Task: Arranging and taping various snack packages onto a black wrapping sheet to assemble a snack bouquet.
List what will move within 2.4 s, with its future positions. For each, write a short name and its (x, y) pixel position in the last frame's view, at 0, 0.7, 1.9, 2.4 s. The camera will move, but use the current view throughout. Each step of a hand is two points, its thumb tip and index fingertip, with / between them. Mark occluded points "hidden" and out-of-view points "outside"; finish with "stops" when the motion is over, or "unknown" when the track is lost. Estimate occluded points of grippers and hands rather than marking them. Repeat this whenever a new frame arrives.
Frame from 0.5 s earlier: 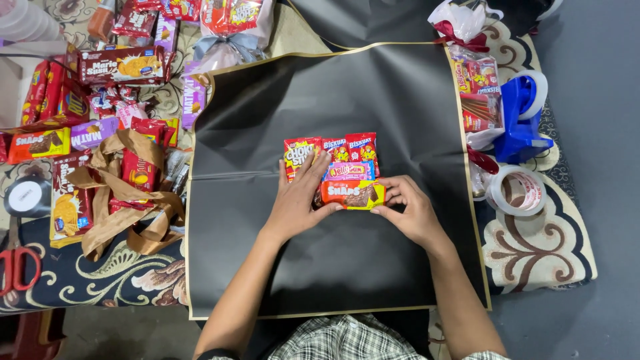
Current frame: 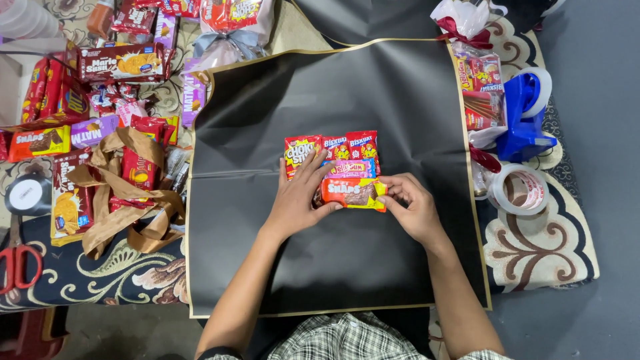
left hand: (342, 210)/(335, 164) (343, 207)/(336, 167) (315, 201)/(315, 165) (331, 208)/(310, 159)
right hand: (382, 199)/(381, 179) (371, 197)/(375, 172) (354, 212)/(353, 180) (330, 197)/(325, 172)

